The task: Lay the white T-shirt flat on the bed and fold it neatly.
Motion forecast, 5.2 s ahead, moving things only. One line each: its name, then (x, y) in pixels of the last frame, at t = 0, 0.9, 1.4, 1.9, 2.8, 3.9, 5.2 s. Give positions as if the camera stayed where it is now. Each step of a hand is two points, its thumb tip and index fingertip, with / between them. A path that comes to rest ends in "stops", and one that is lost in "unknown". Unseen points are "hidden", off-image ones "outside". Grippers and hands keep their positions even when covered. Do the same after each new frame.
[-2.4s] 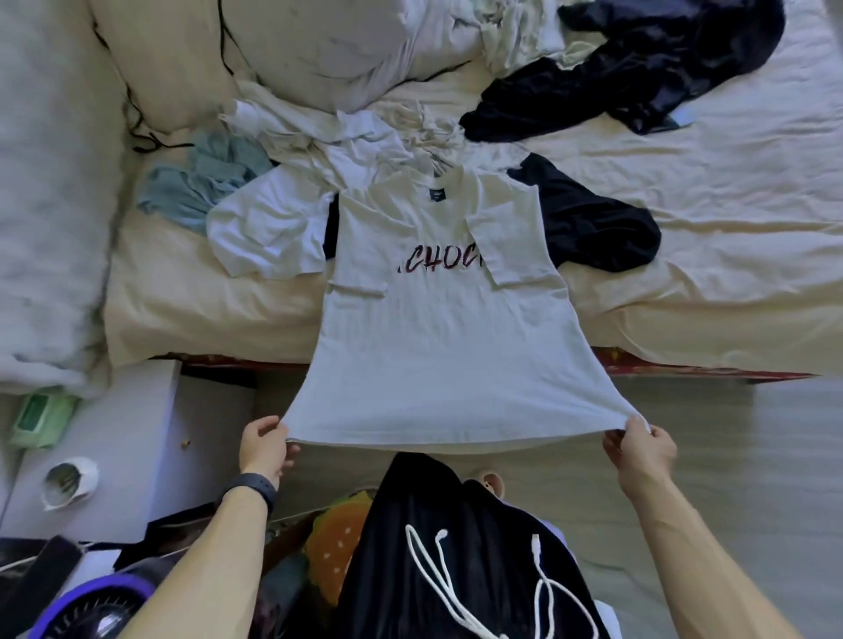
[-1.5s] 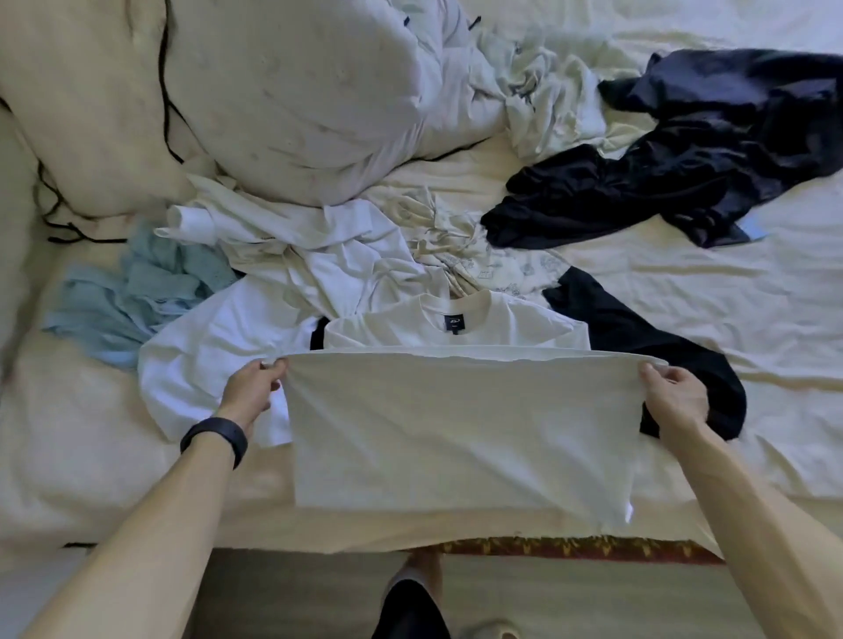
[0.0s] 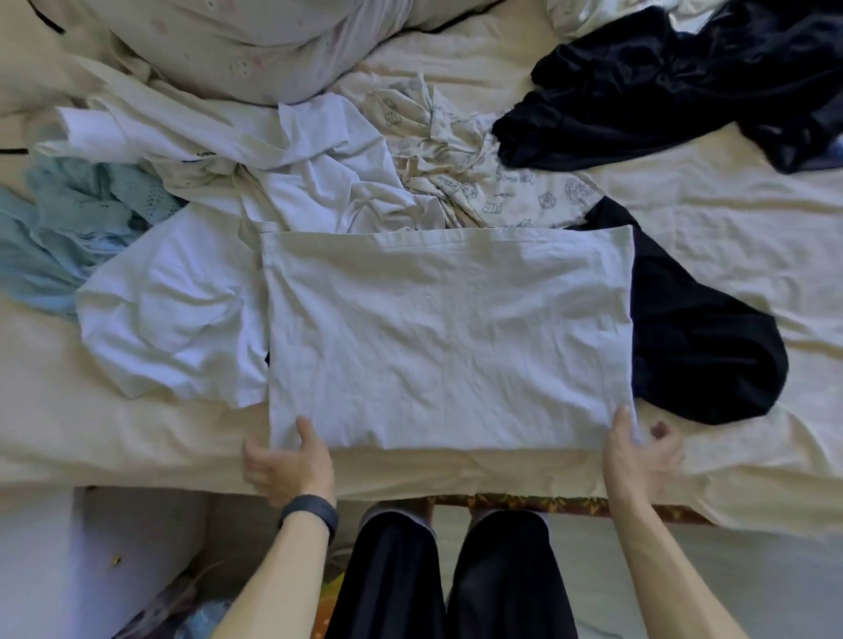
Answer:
white T-shirt with red lettering: (450, 340) (462, 366) (455, 357) (450, 354) (446, 354) (476, 355) (364, 370)
left hand: (305, 418)/(262, 436) (326, 446)/(283, 446) (369, 378)/(359, 339) (380, 285)/(367, 244) (417, 312)/(422, 273) (615, 441)/(612, 435) (334, 466)/(345, 457)
right hand: (627, 408)/(653, 426) (623, 451)/(637, 457) (587, 373)/(621, 345) (533, 304)/(567, 274) (476, 322)/(484, 285) (672, 415)/(693, 381) (395, 277)/(402, 274)

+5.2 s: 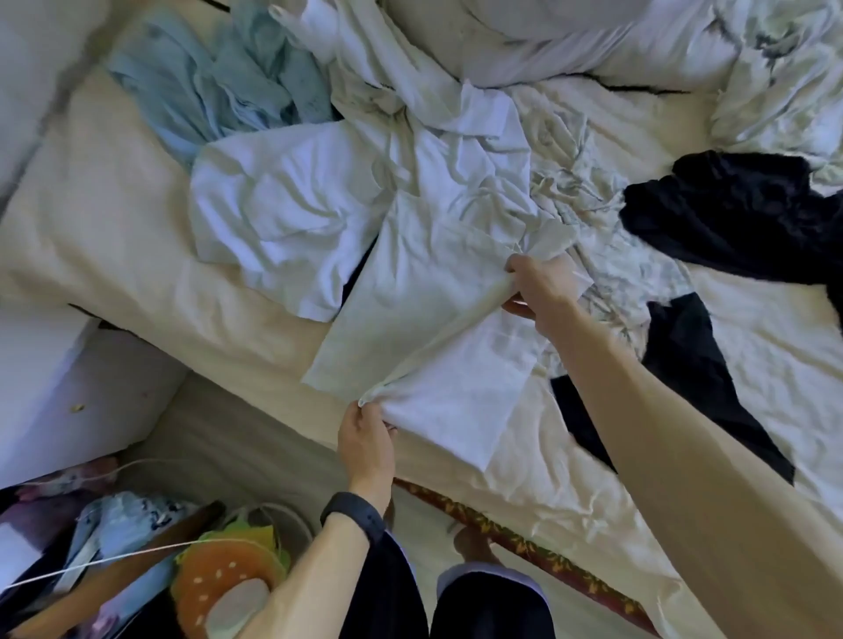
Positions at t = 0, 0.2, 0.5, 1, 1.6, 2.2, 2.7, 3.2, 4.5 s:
white T-shirt with red lettering: (441, 336) (420, 340) (412, 330) (417, 330) (427, 323) (459, 323) (499, 383) stops
left hand: (371, 408)/(387, 405) (324, 384)/(341, 385) (312, 375)/(326, 379) (315, 374)/(310, 378) (424, 236)/(393, 207) (430, 232)/(415, 207) (496, 298)/(488, 286) (500, 292)/(478, 266) (394, 426)/(378, 412)
right hand: (508, 270)/(516, 270) (429, 247)/(432, 247) (408, 233)/(412, 237) (391, 221)/(392, 230) (473, 359)/(485, 370) (499, 387)/(508, 378) (568, 409)/(577, 419) (610, 340)/(610, 337) (526, 505)/(516, 511)

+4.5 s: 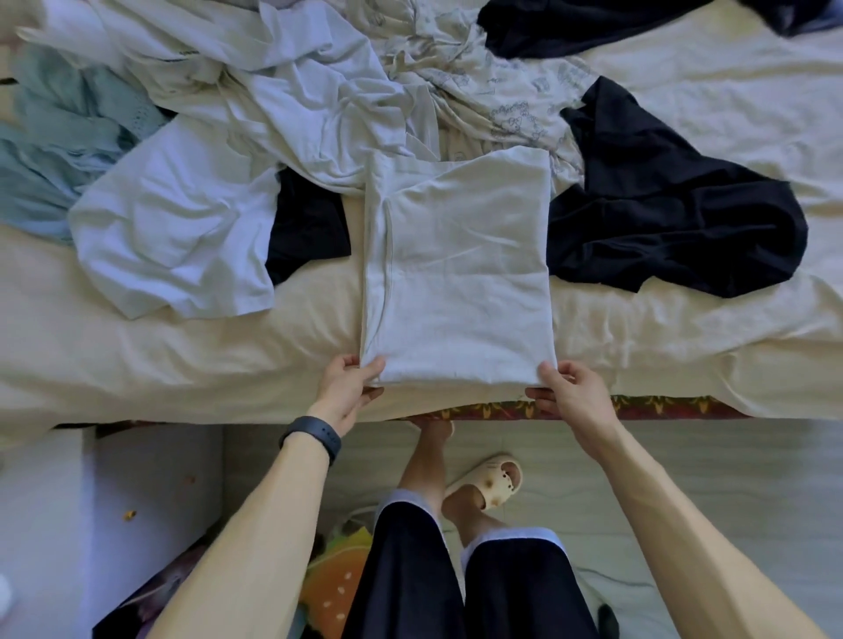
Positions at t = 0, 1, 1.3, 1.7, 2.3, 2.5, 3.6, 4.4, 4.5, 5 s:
white T-shirt with red lettering: (458, 270) (474, 383) (472, 359) (473, 312) (464, 296) (470, 296) (461, 305) stops
left hand: (382, 362)/(367, 361) (379, 483)/(397, 471) (378, 440)/(377, 425) (381, 266)/(373, 290) (389, 241)/(379, 259) (401, 255)/(377, 239) (432, 296)/(419, 255) (386, 301)/(388, 304) (386, 301)/(390, 302) (388, 296)/(392, 283)
right hand: (541, 362)/(538, 374) (578, 503)/(561, 466) (578, 420)/(572, 416) (572, 260)/(562, 285) (553, 243)/(547, 269) (551, 249)/(564, 260) (500, 284)/(537, 253) (538, 294)/(541, 291) (538, 298)/(542, 286) (544, 302)/(548, 280)

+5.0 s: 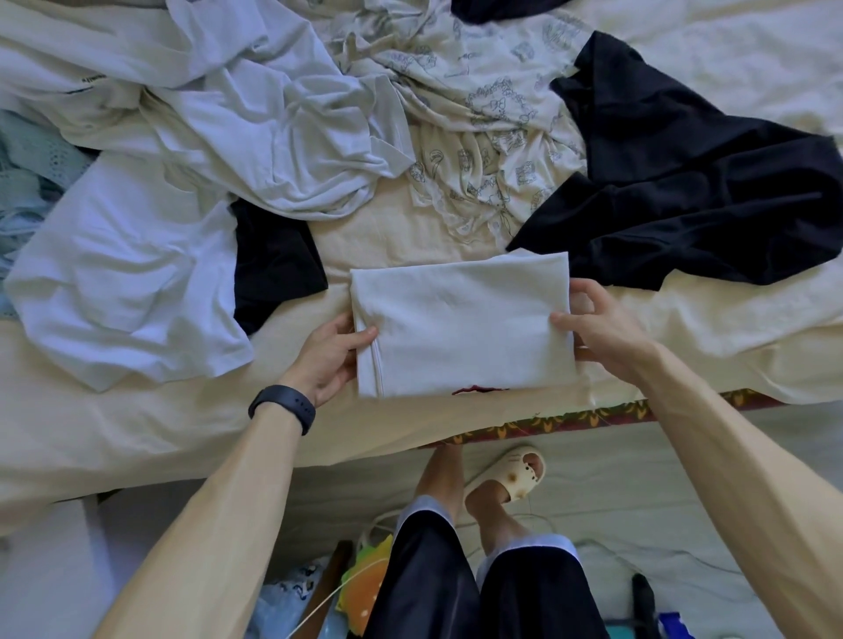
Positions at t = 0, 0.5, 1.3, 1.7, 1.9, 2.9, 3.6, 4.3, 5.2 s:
white T-shirt with red lettering: (464, 327) (468, 325) hidden hidden hidden hidden outside outside outside
left hand: (376, 333)/(379, 314) (373, 326)/(352, 285) unknown

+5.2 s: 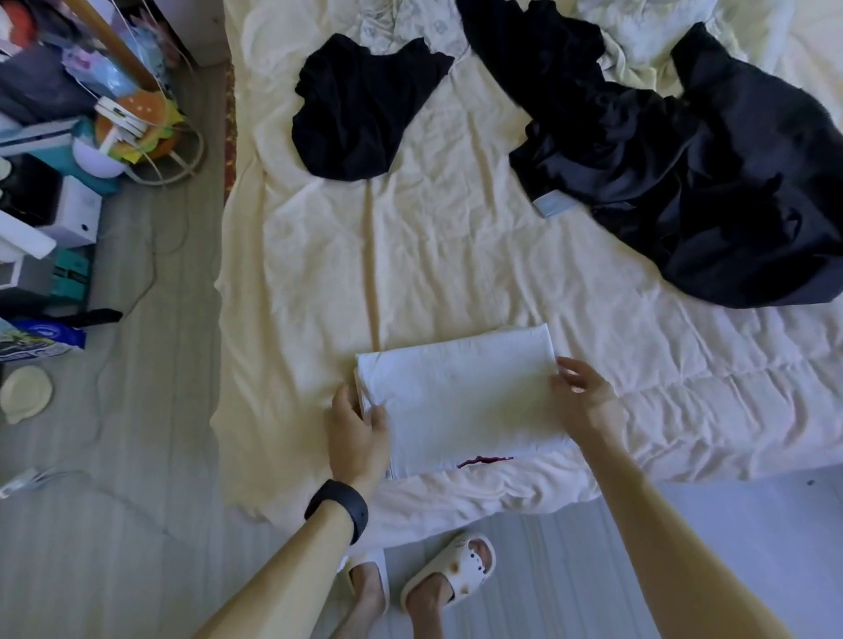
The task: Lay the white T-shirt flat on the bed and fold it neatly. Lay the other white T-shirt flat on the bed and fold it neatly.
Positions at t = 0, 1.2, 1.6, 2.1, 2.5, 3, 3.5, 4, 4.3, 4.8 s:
white T-shirt with red lettering: (464, 399) (456, 381) stops
left hand: (379, 407)/(357, 385) (198, 441)/(204, 415) outside outside outside outside outside outside outside outside
right hand: (558, 376)/(557, 356) (390, 446)/(401, 425) outside unknown

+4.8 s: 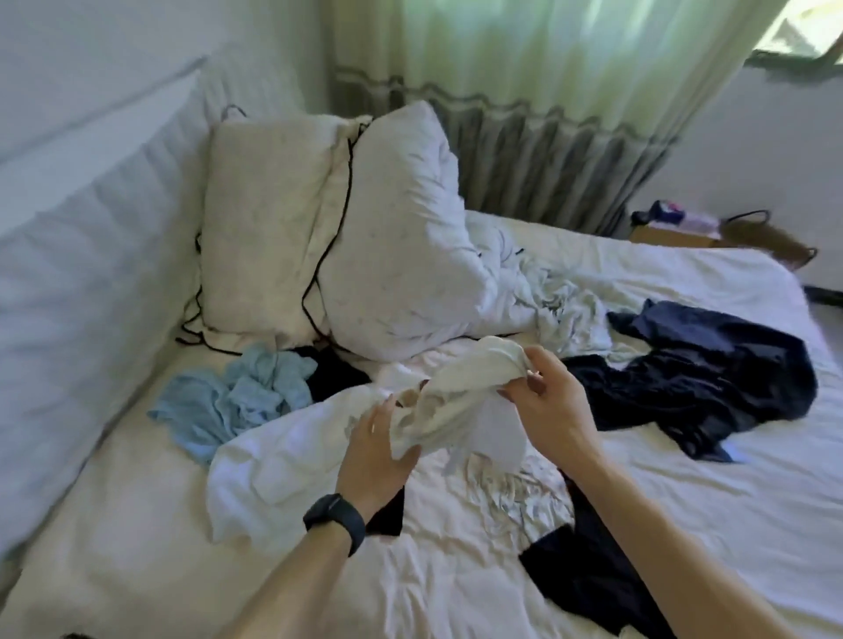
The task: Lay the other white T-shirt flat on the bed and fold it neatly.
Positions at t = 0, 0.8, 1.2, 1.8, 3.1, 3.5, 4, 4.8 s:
white T-shirt with bear print: (464, 395) (689, 575) (724, 611) (796, 555) (660, 533) (620, 513) (594, 519) (484, 582)
left hand: (419, 441)/(403, 398) (707, 418)/(714, 401) outside outside (580, 459)/(566, 419) (504, 299)/(492, 298) (533, 426)/(510, 418) (372, 514)/(350, 427)
right hand: (503, 377)/(496, 358) outside outside outside outside outside outside (817, 532)/outside

